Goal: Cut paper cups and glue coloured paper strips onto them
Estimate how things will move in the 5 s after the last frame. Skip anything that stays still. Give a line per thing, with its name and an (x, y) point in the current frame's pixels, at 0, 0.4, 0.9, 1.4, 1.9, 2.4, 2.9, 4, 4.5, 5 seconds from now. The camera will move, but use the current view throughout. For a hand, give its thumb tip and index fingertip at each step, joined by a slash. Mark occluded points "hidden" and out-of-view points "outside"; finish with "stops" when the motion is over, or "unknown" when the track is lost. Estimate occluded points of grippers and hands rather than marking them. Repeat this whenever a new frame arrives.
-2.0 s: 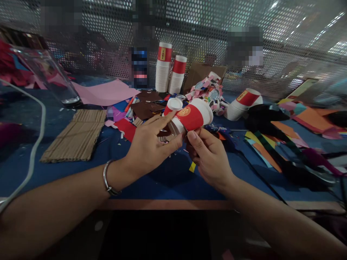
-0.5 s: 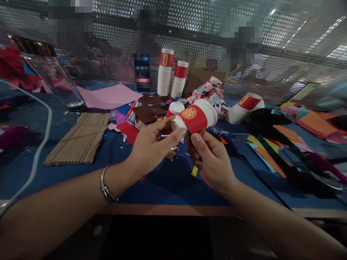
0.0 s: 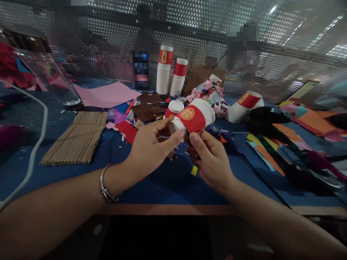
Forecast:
red and white paper cup: (193, 118) (194, 117) (195, 117) (194, 117) (194, 118) (193, 119) (189, 118) (187, 131) stops
left hand: (187, 132)/(184, 132) (189, 132)/(185, 133) (188, 133)/(184, 132) (184, 130)/(183, 123) (187, 135)/(179, 117) (188, 135)/(177, 124) (186, 134)/(172, 125) (188, 139)/(176, 125) (190, 145)/(180, 123) (185, 133)/(179, 122)

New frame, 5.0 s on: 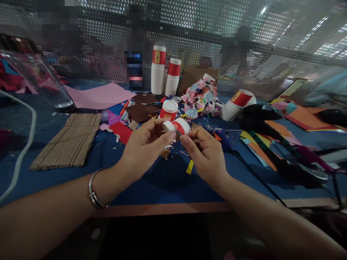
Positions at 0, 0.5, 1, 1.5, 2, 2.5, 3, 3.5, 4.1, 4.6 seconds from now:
white paper cup bottom: hidden hidden hidden hidden (168, 130) (165, 130) (166, 135) (185, 173) stops
small metal blade: (178, 133) (178, 133) (178, 133) (178, 135) (183, 129) (182, 126) (184, 125) (181, 132) (191, 124) (193, 126)
left hand: (178, 132)/(173, 122) (180, 134)/(173, 124) (181, 136)/(172, 126) (182, 138)/(172, 128) (178, 137)/(169, 121) (167, 123)/(169, 119) (166, 121)/(173, 136) (178, 142)/(179, 148) (173, 141)/(170, 124) (172, 132)/(168, 120)
right hand: (178, 135)/(186, 146) (180, 136)/(186, 145) (177, 140)/(186, 146) (180, 139)/(186, 147) (182, 133)/(188, 143) (183, 130)/(186, 141) (185, 129)/(187, 138) (178, 143)/(183, 138) (186, 133)/(189, 133) (187, 129)/(192, 130)

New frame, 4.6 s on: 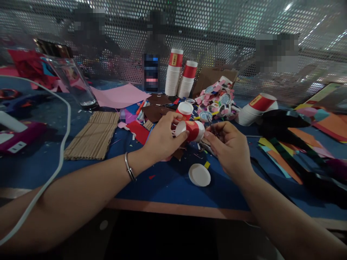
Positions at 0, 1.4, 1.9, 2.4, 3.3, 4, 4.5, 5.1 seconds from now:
red and white paper cup: (190, 131) (211, 115) hidden hidden (263, 101) stops
red and white paper cup: (184, 112) (184, 112) (184, 112) (184, 112) (181, 116) (192, 111) (185, 113) (187, 113)
small metal blade: (209, 128) hidden hidden hidden hidden (186, 117) (199, 104) (204, 105)
left hand: (187, 134)/(184, 121) (186, 134)/(179, 108) (187, 135)/(183, 114) (184, 135)/(182, 117) (177, 131)/(174, 115) (182, 115)/(182, 112) (181, 122)/(173, 110) (184, 124)/(180, 111)
right hand: (203, 131)/(208, 132) (224, 120)/(228, 119) unknown

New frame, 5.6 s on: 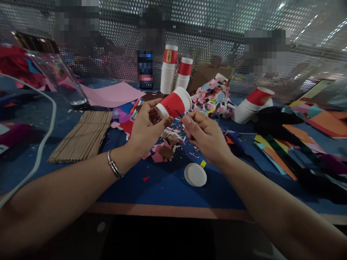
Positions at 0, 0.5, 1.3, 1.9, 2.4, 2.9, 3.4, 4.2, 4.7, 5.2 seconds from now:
red and white paper cup: (174, 105) (173, 106) (174, 109) (174, 108) (180, 111) (177, 112) (182, 109) (183, 106) stops
small metal blade: (182, 118) (175, 121) (175, 123) (175, 123) hidden hidden hidden hidden hidden hidden
left hand: (173, 119)/(163, 103) (173, 121)/(159, 106) (173, 125)/(161, 109) (172, 124)/(159, 107) (176, 127)/(165, 112) unknown
right hand: (182, 116)/(185, 127) (176, 119)/(183, 131) (175, 121)/(180, 133) (176, 119)/(178, 134) (179, 112)/(181, 132) (178, 118)/(181, 132) (182, 115)/(185, 130) (180, 119)/(187, 132) (179, 120)/(187, 133) (180, 120)/(185, 132)

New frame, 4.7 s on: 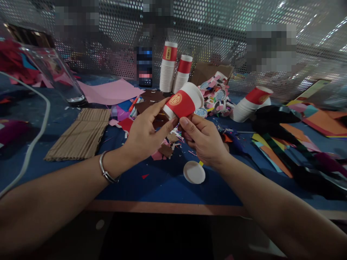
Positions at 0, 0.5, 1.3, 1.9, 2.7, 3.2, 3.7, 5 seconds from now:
left hand: (182, 125)/(179, 100) (181, 125)/(178, 101) (186, 124)/(178, 97) (181, 122)/(174, 99) (177, 113)/(176, 98) (179, 122)/(177, 100) (181, 126)/(180, 101) (179, 119)/(176, 103)

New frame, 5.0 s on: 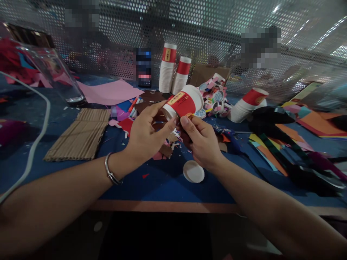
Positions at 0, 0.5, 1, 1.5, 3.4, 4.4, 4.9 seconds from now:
left hand: (179, 119)/(176, 104) (179, 120)/(177, 103) (180, 125)/(178, 101) (179, 126)/(178, 102) (177, 114)/(173, 98) (184, 121)/(171, 104) (182, 118)/(172, 102)

